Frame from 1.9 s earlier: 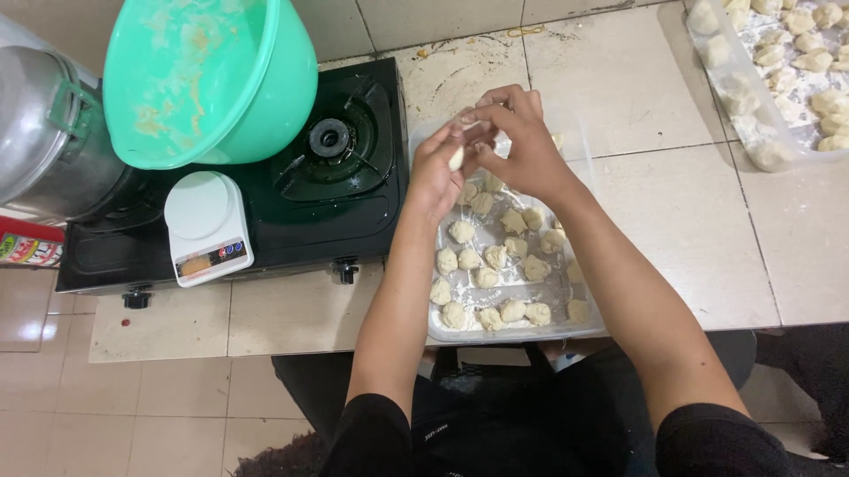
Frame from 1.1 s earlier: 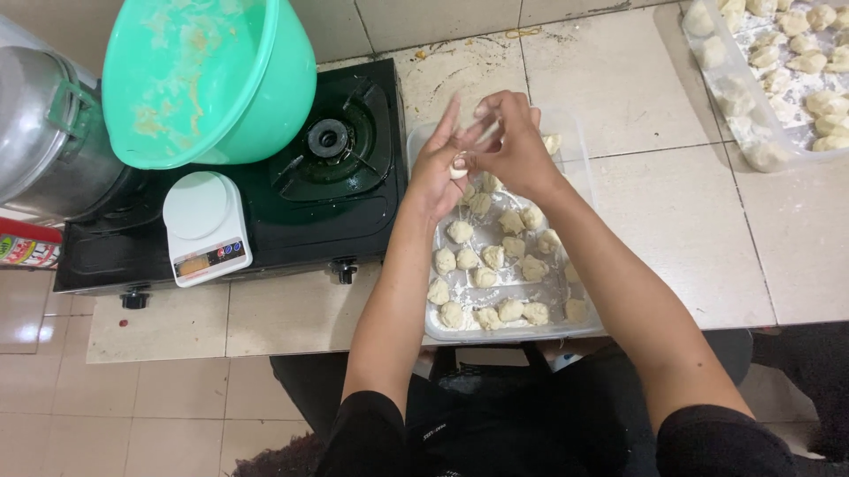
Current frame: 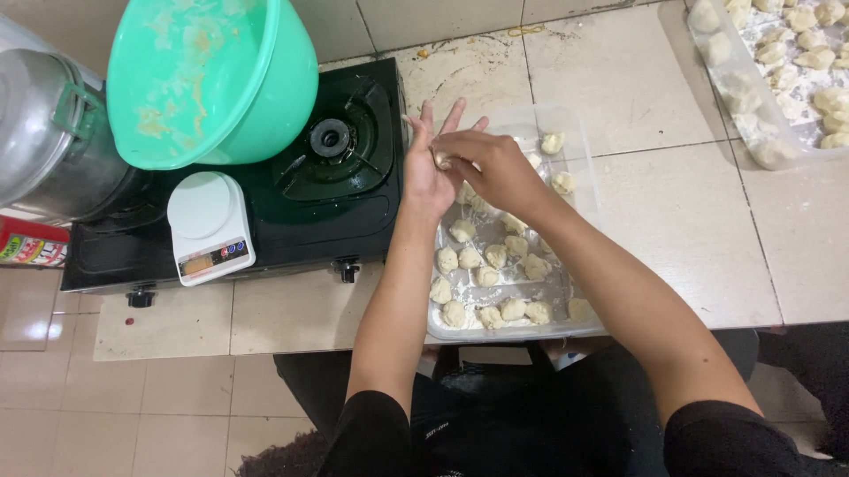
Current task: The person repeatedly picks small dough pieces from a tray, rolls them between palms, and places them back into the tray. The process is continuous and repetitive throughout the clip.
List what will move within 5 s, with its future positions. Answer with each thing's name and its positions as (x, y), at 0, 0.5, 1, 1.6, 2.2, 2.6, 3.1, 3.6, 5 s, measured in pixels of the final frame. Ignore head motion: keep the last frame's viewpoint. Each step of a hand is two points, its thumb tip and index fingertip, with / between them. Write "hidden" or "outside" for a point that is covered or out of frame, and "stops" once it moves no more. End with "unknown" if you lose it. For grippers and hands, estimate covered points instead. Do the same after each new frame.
small dough ball: (442, 160) (457, 174) (461, 170) (447, 174) (463, 180) (448, 161) (440, 180) (477, 141) (497, 148)
left hand: (405, 116)/(423, 105) (441, 114)/(465, 95) (479, 144)/(489, 105) (446, 123)/(444, 89) (471, 130)/(477, 98) (446, 123)/(440, 86) (401, 118)/(437, 90) (411, 118)/(440, 101) (406, 124)/(437, 129)
right hand: (451, 160)/(431, 148) (455, 176)/(455, 144) (493, 133)/(483, 87) (450, 168)/(442, 163) (456, 170)/(486, 114) (461, 139)/(450, 117) (440, 187)/(431, 174) (481, 126)/(480, 119) (501, 143)/(496, 132)

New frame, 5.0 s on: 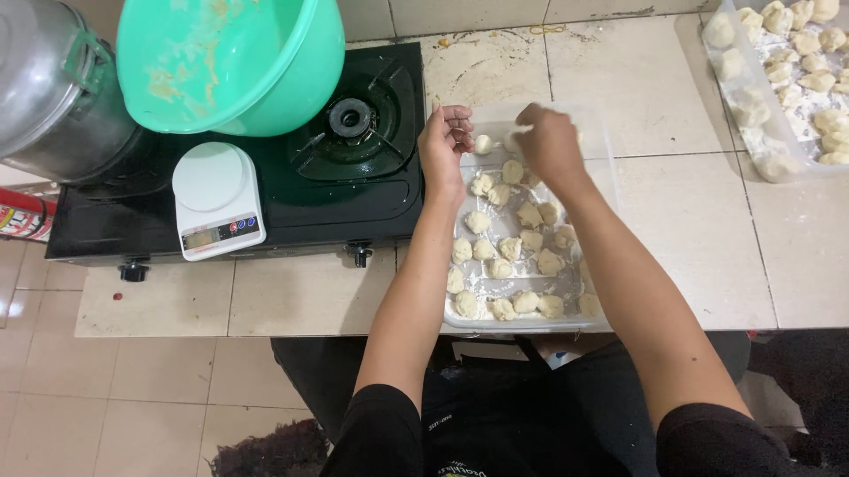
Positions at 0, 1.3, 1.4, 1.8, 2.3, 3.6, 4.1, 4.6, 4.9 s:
small dough ball: hidden (497, 122) (491, 124) (490, 125) (488, 127) (510, 131) (488, 130) (518, 162) (494, 137)
left hand: (437, 107)/(468, 115) (490, 107)/(500, 111) (486, 106)/(494, 107) (530, 116)/(540, 128) (465, 103)/(501, 116) (513, 122)/(521, 119) (485, 98)/(508, 121) (540, 130)/(533, 175) (497, 105)/(514, 134)
right hand: (521, 137)/(517, 125) (498, 131)/(490, 107) (492, 138)/(489, 106) (504, 147)/(516, 129) (499, 151)/(505, 122) (502, 144)/(518, 121) (504, 127)/(503, 121) (511, 151)/(523, 129) (529, 111)/(518, 97)

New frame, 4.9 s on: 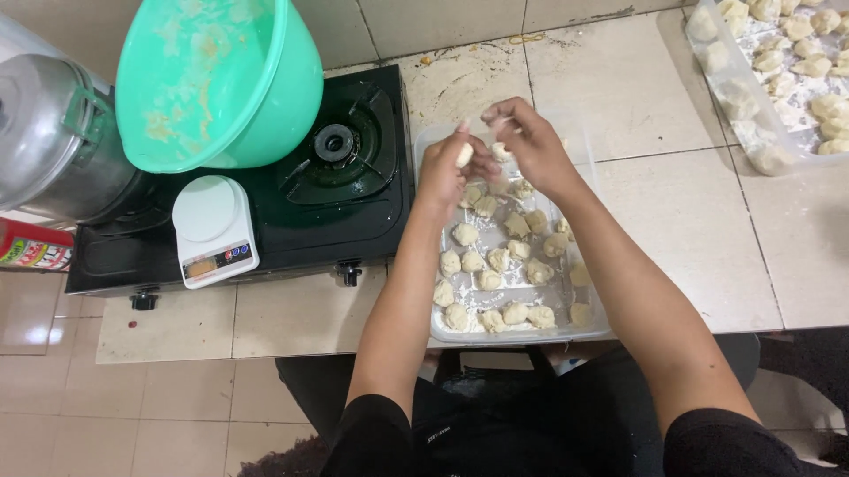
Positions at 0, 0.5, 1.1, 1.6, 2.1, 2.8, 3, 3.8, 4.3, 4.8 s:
small dough ball: (464, 155) (464, 152) (464, 149) (467, 146) (476, 146) (474, 144) (468, 142) (462, 144) (455, 148) (502, 122)
left hand: (463, 125)/(484, 151) (506, 144)/(519, 189) (443, 120)/(481, 132) (436, 120)/(483, 137) (471, 135)/(479, 141) (470, 129)/(483, 130) (462, 130)/(471, 124) (446, 129)/(471, 125) (448, 126)/(465, 126) (447, 124)/(464, 119)
right hand: (496, 127)/(484, 114) (488, 179)/(489, 150) (460, 160)/(458, 131) (463, 157)/(458, 137) (473, 152)/(478, 130) (484, 124)/(468, 116) (474, 146)/(458, 121) (480, 132)/(475, 121) (479, 142)/(470, 110) (500, 136)/(491, 99)

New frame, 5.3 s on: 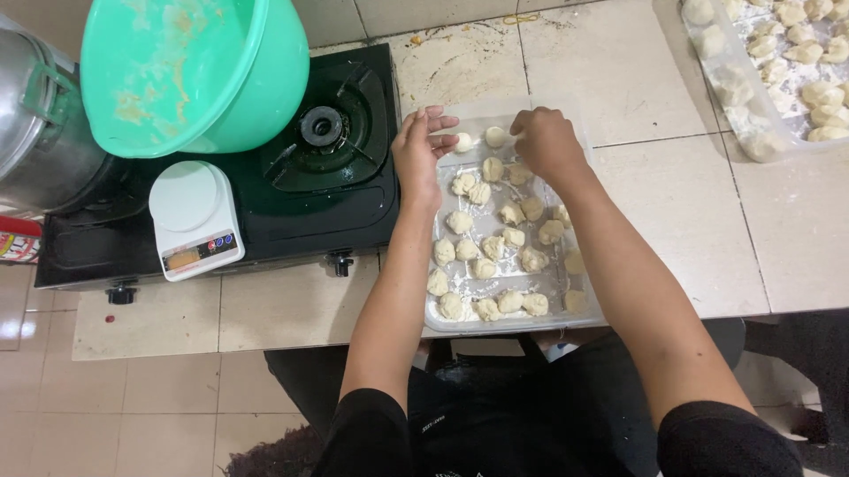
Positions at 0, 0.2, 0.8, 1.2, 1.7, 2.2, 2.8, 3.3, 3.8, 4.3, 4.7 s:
small dough ball: hidden hidden hidden hidden hidden hidden (493, 125) (472, 129) (466, 125) (466, 128) (461, 122)
left hand: (423, 111)/(441, 108) (417, 113)/(435, 112) (415, 116)/(432, 118) (417, 117)/(434, 120) (418, 118)/(435, 121) (422, 121)/(437, 123) (474, 116)/(483, 126) (465, 116)/(470, 121) (452, 110)/(465, 117) (463, 115)/(475, 109) (471, 122)/(481, 109)
right hand: (526, 144)/(515, 130) (526, 142)/(513, 133) (522, 148)/(519, 134) (528, 139)/(519, 123) (518, 144)/(517, 133) (543, 143)/(543, 139) (500, 142)/(503, 105) (480, 134)/(476, 124) (476, 136)/(469, 115) (470, 136)/(485, 118) (478, 125)/(476, 117)

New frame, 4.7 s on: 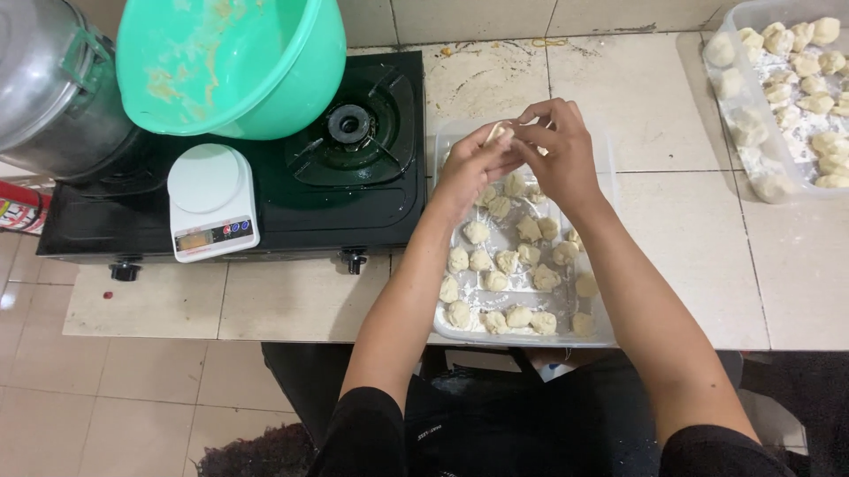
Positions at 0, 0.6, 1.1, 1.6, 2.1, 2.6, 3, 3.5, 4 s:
small dough ball: (497, 134) (499, 141) (520, 171) (488, 140) (501, 149) (495, 149) (492, 155) (502, 144) (512, 133)
left hand: (506, 135)/(514, 124) (498, 123)/(509, 133) (528, 147)/(535, 168) (460, 111)/(502, 131) (496, 131)/(509, 127) (487, 120)/(509, 126) (500, 120)/(515, 125) (490, 117)/(494, 153) (481, 97)/(512, 101)
right hand: (511, 139)/(510, 131) (503, 144)/(503, 118) (511, 155)/(522, 138) (495, 153)/(490, 126) (503, 141)/(516, 107) (498, 157)/(493, 125) (499, 157)/(503, 130) (495, 150)/(499, 130) (504, 145)/(505, 115)

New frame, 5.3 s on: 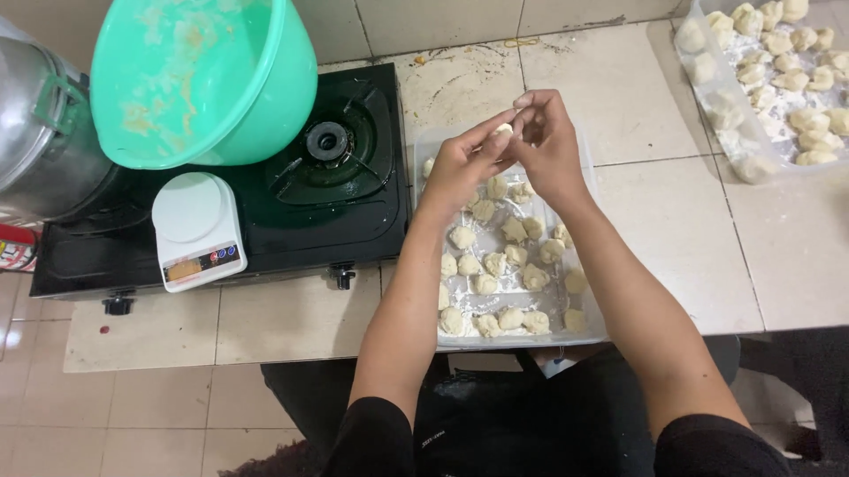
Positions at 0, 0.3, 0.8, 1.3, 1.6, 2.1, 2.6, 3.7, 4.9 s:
small dough ball: (503, 131) (499, 153) (468, 145) (454, 151) (457, 156) (468, 159) (474, 166) hidden hidden
left hand: (507, 134)/(511, 112) (503, 135)/(510, 120) (469, 128)/(475, 134) (433, 114)/(470, 145) (454, 121)/(468, 117) (427, 120)/(447, 101) (489, 131)/(508, 127) (447, 121)/(491, 142) (437, 126)/(450, 132)
right hand: (500, 136)/(516, 104) (497, 128)/(499, 118) (497, 126)/(491, 110) (471, 151)/(468, 124) (490, 138)/(483, 119) (470, 163)/(463, 143) (474, 159)/(491, 126) (471, 165)/(459, 142) (542, 154)/(541, 139)

